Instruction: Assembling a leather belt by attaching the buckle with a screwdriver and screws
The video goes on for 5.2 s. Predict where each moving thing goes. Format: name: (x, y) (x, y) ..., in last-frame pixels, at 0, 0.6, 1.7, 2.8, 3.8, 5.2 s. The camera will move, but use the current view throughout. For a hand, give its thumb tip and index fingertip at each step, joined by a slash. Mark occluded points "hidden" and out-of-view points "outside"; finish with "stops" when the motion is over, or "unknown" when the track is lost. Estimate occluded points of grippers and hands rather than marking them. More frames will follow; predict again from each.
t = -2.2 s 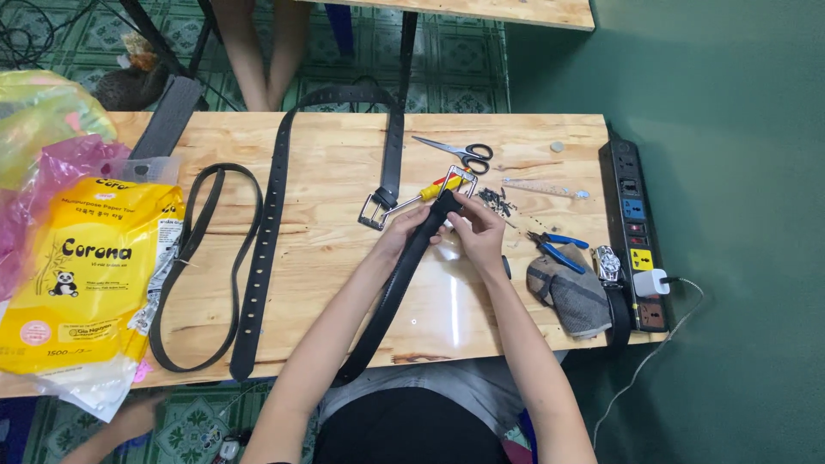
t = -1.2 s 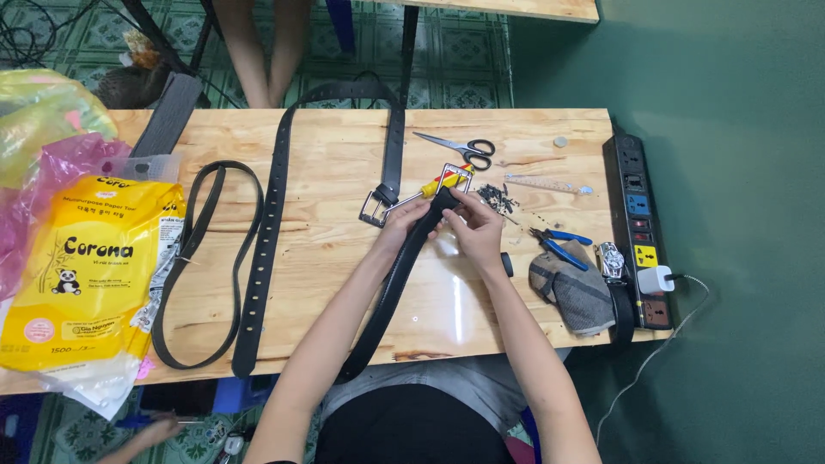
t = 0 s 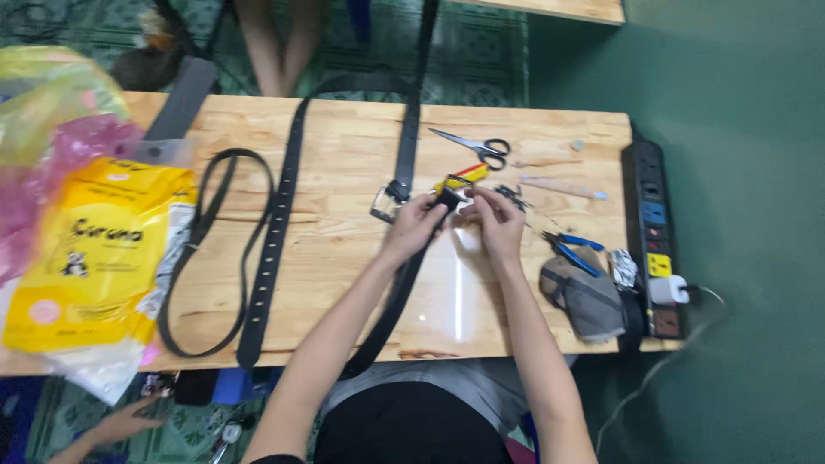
left hand: (443, 208)/(442, 201) (431, 196)/(433, 195) (437, 198)/(437, 198) (441, 203)/(440, 201) (448, 219)/(451, 208) (449, 218)/(451, 208)
right hand: (475, 198)/(473, 188) (540, 200)/(537, 189) (522, 207)/(524, 207) (495, 201)/(494, 197) (457, 216)/(456, 211) (454, 215)/(462, 209)

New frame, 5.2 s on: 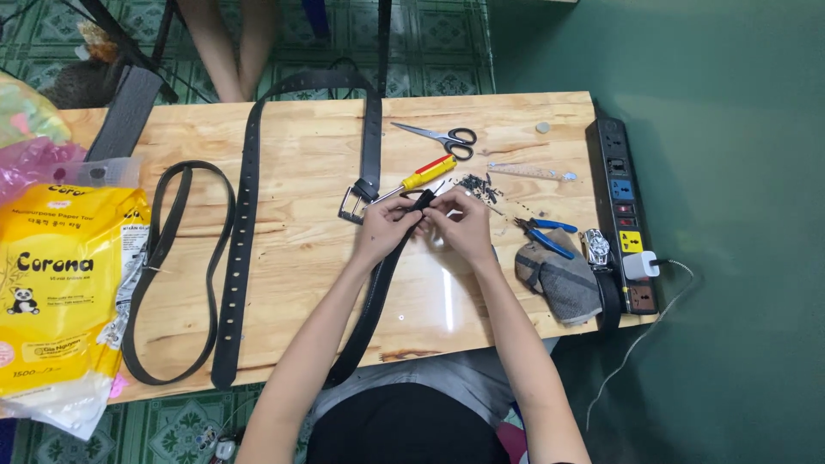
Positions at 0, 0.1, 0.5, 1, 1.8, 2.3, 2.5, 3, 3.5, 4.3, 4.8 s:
black leather belt with silver buckle: (380, 284) (379, 284) (378, 285) (338, 270) (340, 273) (341, 280) stops
yellow and red screwdriver: (419, 177) (419, 177) (419, 177) (412, 190) (438, 185) (437, 193) (431, 201) (420, 211) (409, 212) (422, 195) (424, 193)
left hand: (419, 213)/(420, 203) (425, 213)/(424, 204) (421, 212)/(420, 205) (349, 173)/(351, 172) (359, 179)/(364, 178) (361, 187)/(367, 184) (362, 187)/(369, 183) (363, 194)/(369, 183) (359, 193)/(366, 183) stops
right hand: (424, 210)/(431, 203) (427, 209)/(437, 203) (425, 213)/(434, 206) (417, 199)/(413, 177) (433, 201)/(448, 182) (442, 200)/(463, 194) (441, 208)/(459, 204) (431, 216)/(445, 216) (412, 219)/(422, 220) (455, 192)/(460, 176) (449, 199)/(464, 175)

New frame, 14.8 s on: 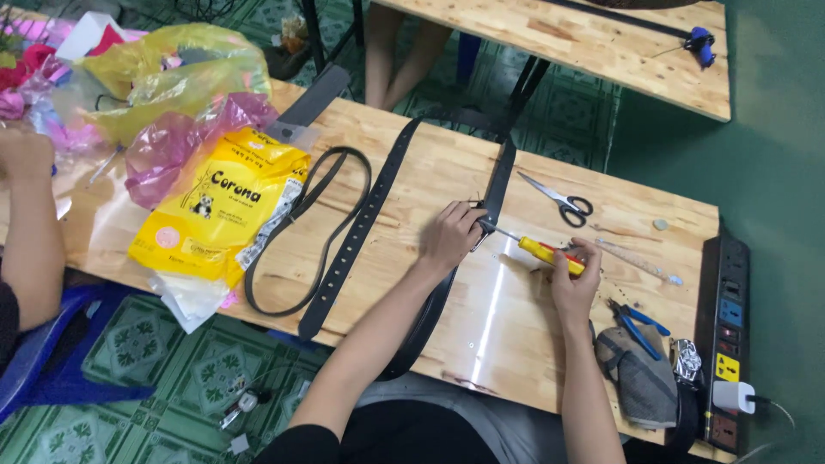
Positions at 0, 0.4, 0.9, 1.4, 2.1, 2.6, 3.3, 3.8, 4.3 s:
black leather belt with silver buckle: (438, 296) (436, 297) (436, 296) (436, 295) (438, 295) (440, 285) (445, 293) (451, 292) (457, 294)
yellow and red screwdriver: (536, 249) (535, 248) (534, 250) (530, 253) (541, 251) (551, 237) (548, 235) stops
left hand: (476, 222)/(485, 215) (474, 220)/(485, 214) (474, 220)/(483, 215) (473, 220)/(483, 214) (479, 220)/(485, 210) (480, 209)/(478, 191) (494, 231)/(499, 195) (497, 237)/(506, 194) (507, 247)/(519, 208)
right hand: (561, 251)/(578, 239) (555, 249)/(578, 239) (550, 255)/(574, 238) (527, 262)/(550, 248) (559, 251)/(555, 256) (560, 247)/(568, 246) (549, 249)/(562, 246) (547, 251)/(562, 248) (542, 250)/(557, 241)

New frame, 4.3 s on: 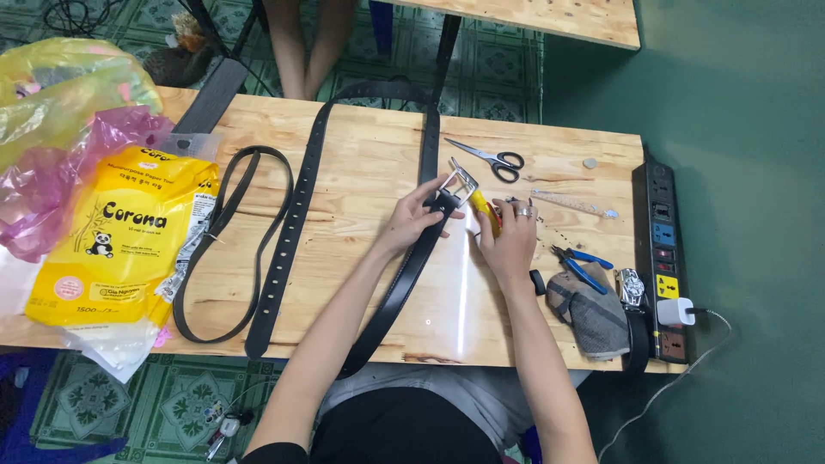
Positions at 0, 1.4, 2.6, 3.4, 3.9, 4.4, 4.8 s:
black leather belt with silver buckle: (405, 276) (425, 285) (419, 285) (422, 290) (420, 289) (415, 292) (413, 295)
left hand: (444, 218)/(448, 176) (466, 227)/(476, 230) (471, 234)/(474, 212) (464, 216)/(470, 205) (450, 213)/(471, 211) (471, 241)/(478, 227) (471, 242)/(476, 229)
right hand: (480, 214)/(493, 201) (506, 207)/(511, 191) (493, 216)/(504, 193) (487, 232)/(470, 208) (479, 240)/(456, 226) (455, 243)/(455, 247) (449, 248)/(454, 251)

